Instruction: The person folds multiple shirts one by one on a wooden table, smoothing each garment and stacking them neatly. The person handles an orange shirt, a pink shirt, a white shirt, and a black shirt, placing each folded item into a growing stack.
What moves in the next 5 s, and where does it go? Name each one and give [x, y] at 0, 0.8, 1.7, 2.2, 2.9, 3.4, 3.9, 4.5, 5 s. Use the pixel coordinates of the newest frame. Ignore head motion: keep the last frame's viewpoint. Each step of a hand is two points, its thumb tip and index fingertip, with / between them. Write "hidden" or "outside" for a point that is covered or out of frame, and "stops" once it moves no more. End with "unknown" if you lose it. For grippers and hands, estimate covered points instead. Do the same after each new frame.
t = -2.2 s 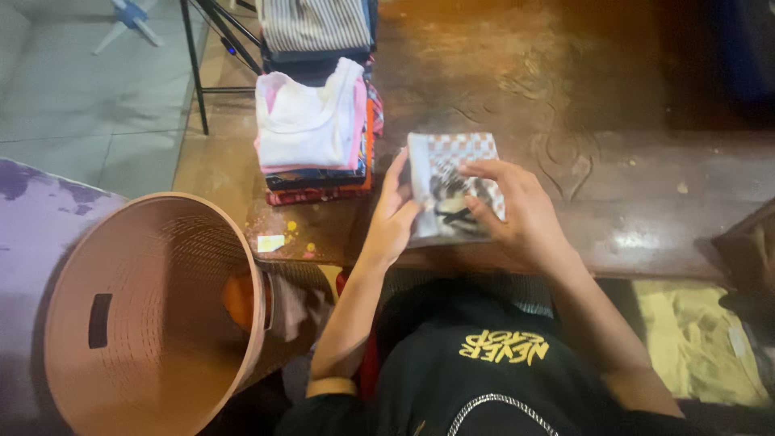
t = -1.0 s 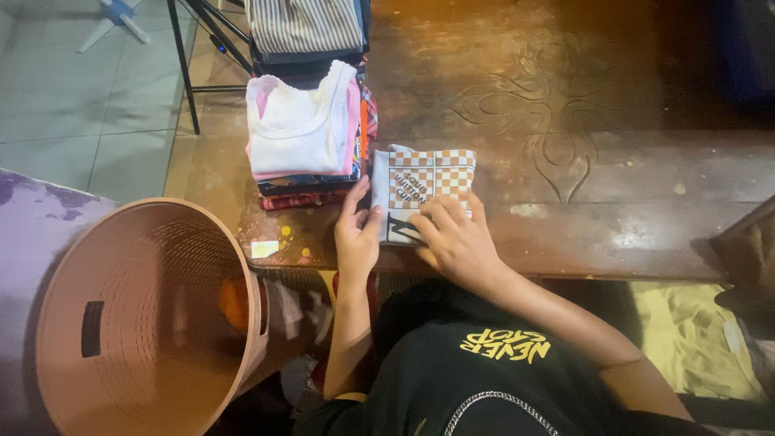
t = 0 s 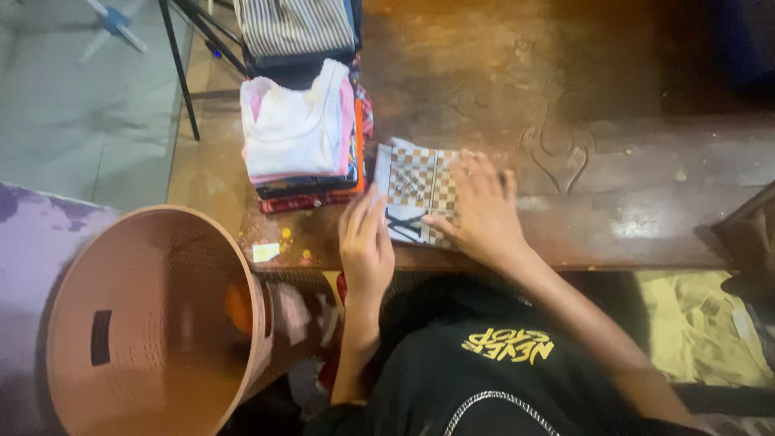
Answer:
white Louis Vuitton shirt with checkered print: [424, 194] [413, 209] [443, 210] [441, 205] [442, 213] stops
left hand: [380, 220]/[380, 195] [358, 213]/[389, 182] [436, 225]/[402, 179] [448, 223]/[405, 180] [400, 237]/[386, 204] [390, 229]/[388, 213] [388, 229]/[387, 215] [367, 233]/[368, 230] [353, 230]/[342, 207]
right hand: [426, 219]/[456, 162] [451, 244]/[425, 220] [461, 239]/[467, 179] [451, 201]/[464, 151] [502, 260]/[483, 214] [651, 433]/outside [599, 373]/[543, 410] [327, 153]/[325, 140] [309, 180]/[283, 140]

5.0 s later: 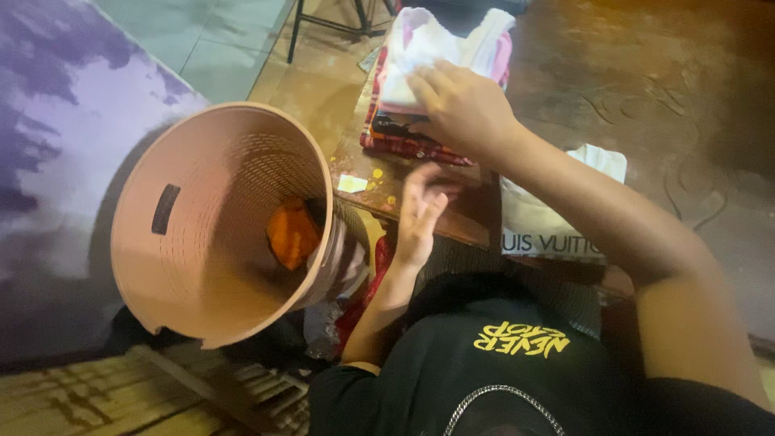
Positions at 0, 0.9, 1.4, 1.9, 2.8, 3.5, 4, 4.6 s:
bundle of folded clothes with white tank top: [438, 61] [446, 41] [445, 29] [530, 104] [571, 193] [566, 191] [571, 193] [440, 63]
left hand: [440, 197]/[434, 170] [407, 173]/[397, 132] [400, 144]/[414, 105] [443, 99]/[509, 83] [522, 177]/[511, 141] [524, 191]/[476, 138] [552, 198]/[507, 140] [391, 42]/[360, 34]
right hand: [416, 130]/[412, 80] [436, 94]/[430, 57] [443, 68]/[444, 33] [527, 193]/[509, 139] [599, 208]/[654, 140] [590, 204]/[664, 136] [595, 200]/[642, 149] [505, 44]/[507, 44]

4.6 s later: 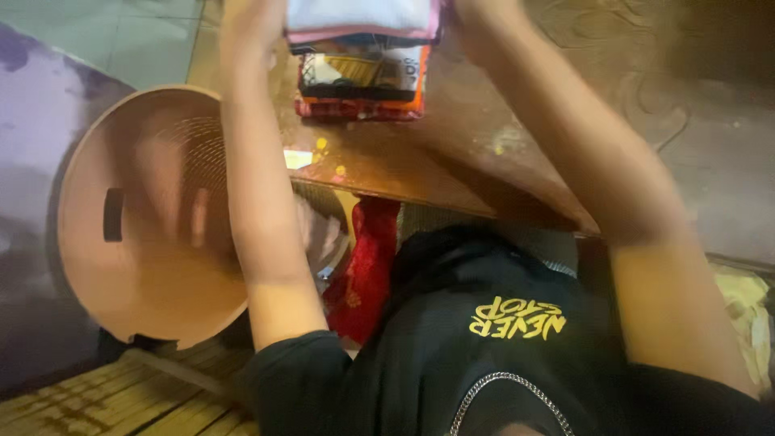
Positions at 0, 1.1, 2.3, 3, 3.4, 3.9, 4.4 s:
bundle of folded clothes with white tank top: [363, 19] [360, 14] [404, 50] stops
black T-shirt: hidden hidden hidden hidden [270, 223] [273, 209] [226, 199]
orange garment: [254, 225] [254, 225] [254, 225] [268, 205] [332, 266] stops
left hand: [305, 4]/outside outside [211, 78]/[207, 65] [286, 210]/[282, 216] [316, 230]/[314, 233] [291, 233]/[285, 232] [231, 212]/[239, 188]
right hand: outside [401, 17]/outside unknown

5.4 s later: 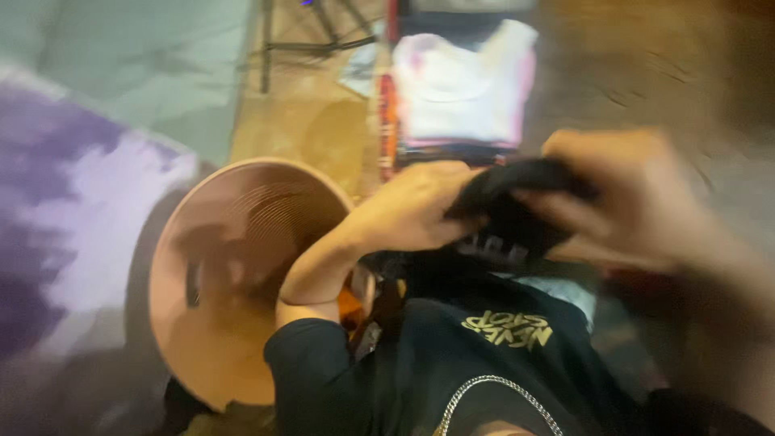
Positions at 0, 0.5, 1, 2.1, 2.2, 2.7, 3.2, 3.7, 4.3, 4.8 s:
black T-shirt: [515, 212] [698, 158] outside [658, 173] [665, 168] [676, 154] [673, 155] [697, 157] [705, 158] [691, 159]
right hand: [534, 202]/[537, 180] [767, 200]/outside outside [742, 288]/[753, 232] [754, 291]/[762, 244] outside outside [767, 201]/outside [577, 211]/[579, 153] [564, 171]/[566, 143]

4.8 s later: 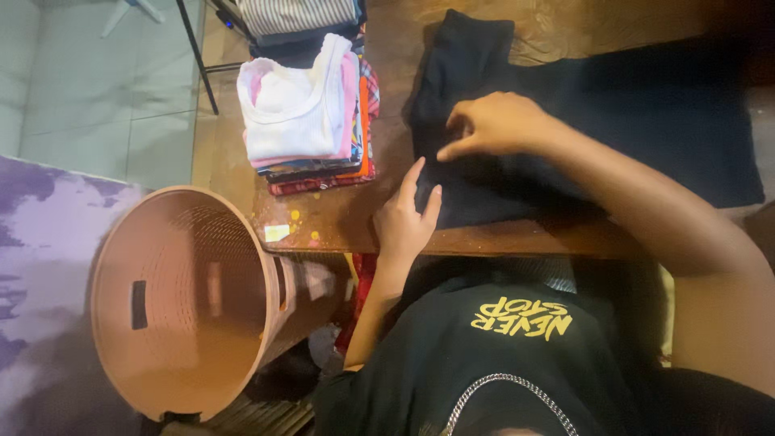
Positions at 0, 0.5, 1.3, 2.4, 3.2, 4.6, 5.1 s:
black T-shirt: [579, 127] [584, 116] [587, 124] [545, 127] [574, 153] [585, 148] [602, 152]
left hand: [439, 188]/[421, 157] [443, 211]/[424, 163] [435, 218]/[446, 214] [426, 20]/[421, 15] [417, 188]/[447, 165] [440, 155]/[450, 138] [459, 160]/[457, 132]
right hand: [452, 157]/[462, 126] [513, 167]/[503, 162] [491, 203]/[487, 150] [642, 52]/[650, 33] [734, 108]/[731, 113] [468, 225]/[457, 204] [526, 147]/[513, 139]

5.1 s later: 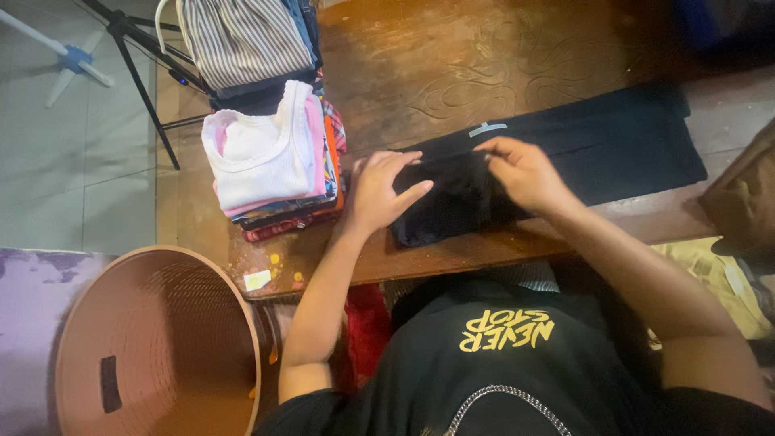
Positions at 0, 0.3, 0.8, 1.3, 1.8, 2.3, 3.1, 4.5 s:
black T-shirt: [551, 157] [546, 156] [544, 150] [540, 147] [538, 155] [546, 151] [515, 152] [428, 176]
left hand: [422, 182]/[416, 156] [417, 154]/[414, 146] [413, 153]/[416, 143] [411, 153]/[414, 143] [415, 155]/[414, 131] [554, 194]/[568, 152] [545, 158]/[527, 119] [404, 174]/[396, 135]
right hand: [483, 161]/[469, 156] [497, 133]/[493, 115] [487, 143]/[507, 88] [506, 193]/[503, 182] [597, 117]/[621, 116] [645, 109]/[685, 104] [602, 124]/[606, 98] [439, 188]/[442, 153]

